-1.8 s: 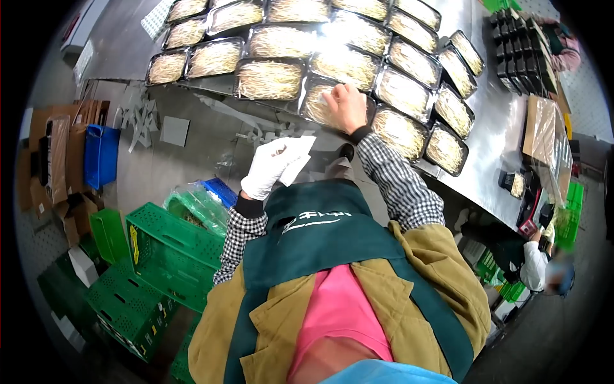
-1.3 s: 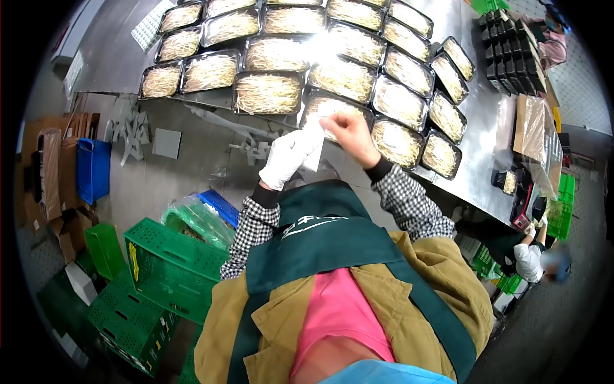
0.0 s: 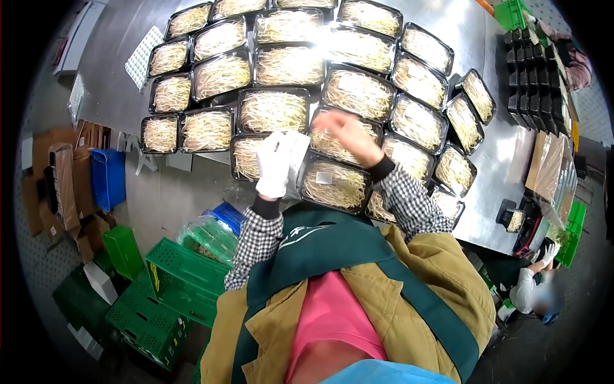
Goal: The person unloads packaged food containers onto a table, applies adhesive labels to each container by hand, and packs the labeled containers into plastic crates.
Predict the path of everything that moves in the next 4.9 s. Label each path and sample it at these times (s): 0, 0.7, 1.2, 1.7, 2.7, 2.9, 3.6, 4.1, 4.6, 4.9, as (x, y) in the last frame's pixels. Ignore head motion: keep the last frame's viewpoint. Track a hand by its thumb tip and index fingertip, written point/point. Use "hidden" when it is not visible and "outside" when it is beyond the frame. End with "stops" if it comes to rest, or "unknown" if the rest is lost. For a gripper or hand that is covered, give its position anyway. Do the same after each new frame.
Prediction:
white label strip: (297, 154) (288, 140) (282, 166) (275, 157) (200, 223) (198, 205) (193, 171) (193, 151) (215, 106) (191, 139)
left hand: (292, 140)/(296, 139) (279, 118)/(285, 119) (279, 136)/(283, 127) (271, 159)/(275, 162) (193, 204)/(196, 201) (192, 184)/(196, 180) (191, 146)/(197, 142) (194, 131)/(201, 124) (215, 96)/(218, 101) (190, 117)/(191, 115)
right hand: (325, 121)/(325, 122) (331, 71)/(330, 72) (361, 2)/(372, 4) (285, 138)/(289, 143) (255, 112)/(266, 112) (259, 105)/(269, 100) (275, 58)/(283, 50) (272, 18)/(282, 18) (224, 86)/(226, 91) outside

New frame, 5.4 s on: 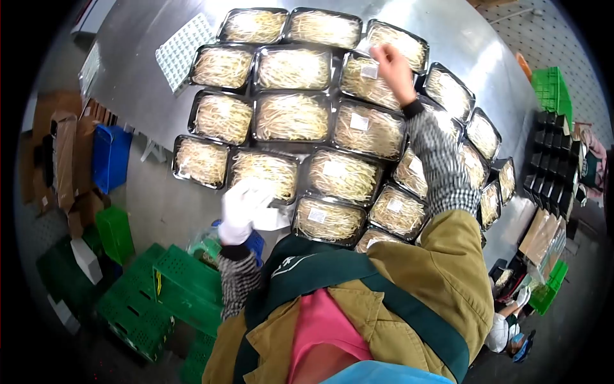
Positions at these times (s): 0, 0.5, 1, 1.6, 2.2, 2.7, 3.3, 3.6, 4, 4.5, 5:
white label strip: (271, 215) (254, 212) (190, 259) (195, 249) (215, 191) (214, 164) (205, 169) (207, 153) (180, 196) (181, 164) (173, 200)
left hand: (261, 193)/(261, 191) (242, 193)/(245, 190) (191, 238)/(193, 233) (196, 232)/(199, 229) (218, 177)/(223, 180) (214, 149)/(220, 151) (207, 156)/(213, 149) (209, 142)/(217, 142) (182, 183)/(184, 173) (187, 158)/(193, 155) (174, 187)/(177, 183)
right hand: (371, 52)/(374, 55) (347, 74)/(350, 75) (247, 178)/(257, 175) (259, 133)/(270, 133) (251, 114)/(257, 116) (239, 112)/(243, 114) (317, 16)/(327, 10) (213, 132)/(223, 137) (233, 18)/(249, 13) (184, 151)/(191, 153) (212, 57)/(227, 48)

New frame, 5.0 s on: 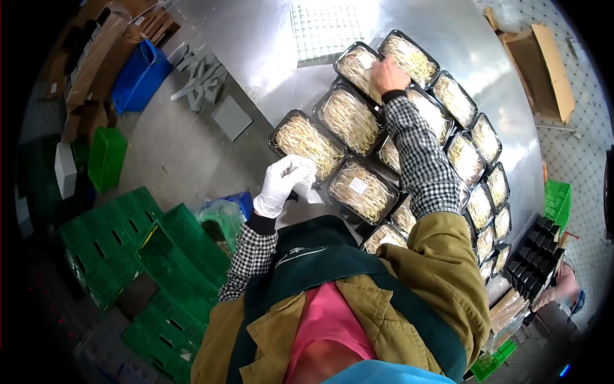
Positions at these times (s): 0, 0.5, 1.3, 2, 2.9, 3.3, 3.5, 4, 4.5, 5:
white label strip: (307, 184) (314, 197) (257, 203) (248, 176) (234, 182) (270, 124) (266, 120) (266, 120) hidden hidden
sheet of round green stickers: (326, 32) (326, 32) (326, 32) (326, 32) (326, 32) (326, 32) (326, 32) (337, 24) (409, 205) (399, 322)
left hand: (306, 169)/(311, 166) (317, 179)/(323, 176) (257, 189)/(263, 190) (244, 148)/(251, 152) (229, 158)/(234, 160) (272, 115)/(264, 123) (255, 68)/(252, 67) (310, 1)/outside (394, 225)/(415, 228) (433, 317)/(430, 315)
right hand: (374, 63)/(389, 65) (350, 114)/(358, 124) (299, 149)/(305, 152) (275, 178)/(278, 166) (254, 164)/(257, 150) (314, 192)/(313, 188) (318, 190)/(316, 186) (361, 210)/(360, 207) (438, 262)/(482, 261) (455, 333)/(459, 333)

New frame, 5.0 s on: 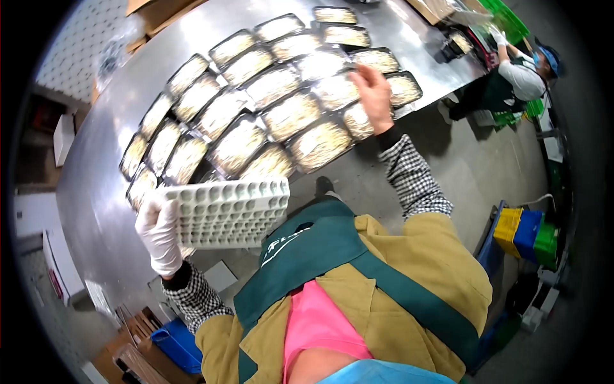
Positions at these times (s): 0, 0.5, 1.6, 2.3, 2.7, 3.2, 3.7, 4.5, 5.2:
sheet of round green stickers: (228, 213) (348, 65) (369, 44) (363, 43) (354, 48) (318, 34) (293, 17) (287, 26) (285, 61)
left hand: (172, 199)/(171, 203) (280, 72)/(260, 65) (304, 74)/(301, 71) (284, 85)/(282, 85) (275, 97)/(274, 97) (244, 108)/(244, 110) (237, 105)/(233, 104) (243, 85)/(242, 85) (224, 155)/(226, 153)
right hand: (355, 81)/(359, 72) (407, 85)/(413, 78) (366, 55)/(367, 58) (357, 66)/(355, 60) (349, 31)/(357, 23) (332, 13)/(340, 8) (277, 26)/(279, 28) (277, 62)/(269, 56) (308, 39)/(307, 27)

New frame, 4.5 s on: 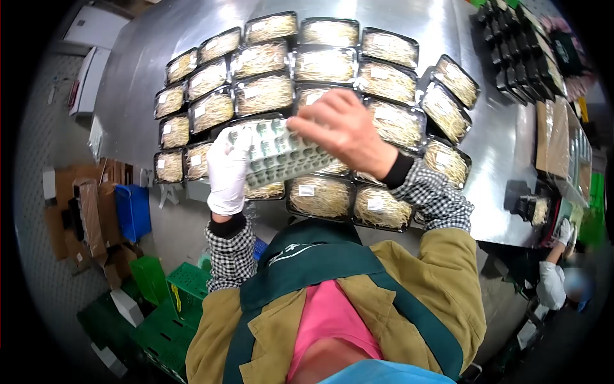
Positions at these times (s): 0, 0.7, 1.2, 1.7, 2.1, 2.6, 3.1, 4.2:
sheet of round green stickers: (283, 152) (261, 187) (271, 200) (296, 216) (275, 241) (269, 286) (225, 243) (215, 220)
left hand: (249, 135)/(253, 128) (205, 180)/(209, 176) (217, 187)/(220, 181) (255, 196)/(260, 183) (257, 218)/(259, 209) (243, 271)/(251, 261) (195, 230)/(199, 225) (207, 206)/(210, 201)
right hand: (304, 131)/(295, 121) (403, 91)/(414, 79) (401, 141)/(405, 141) (378, 173)/(385, 169) (274, 232)/(269, 224) (376, 217)/(390, 209) (310, 204)/(322, 196) (292, 115)/(297, 114)

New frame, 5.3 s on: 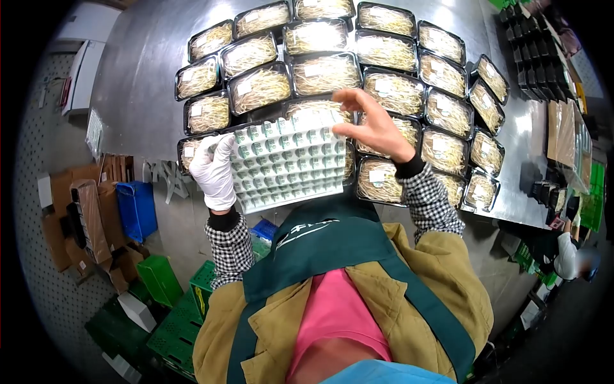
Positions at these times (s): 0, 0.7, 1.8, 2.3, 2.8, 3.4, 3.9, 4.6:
sheet of round green stickers: (288, 163) (272, 176) (240, 155) (199, 186) (192, 186) (205, 141) (207, 145) (202, 138)
left hand: (231, 137)/(229, 135) (220, 159)/(216, 142) (212, 135)/(217, 134) (156, 174)/(159, 169) (151, 173)/(155, 169) (174, 135)/(177, 129) (185, 124)/(191, 117) (169, 131)/(172, 127)
right hand: (336, 120)/(339, 108) (390, 48)/(396, 40) (260, 126)/(245, 122) (311, 172)/(319, 157) (310, 125)/(321, 111) (283, 75)/(288, 71) (196, 116)/(187, 113) (315, 8)/outside

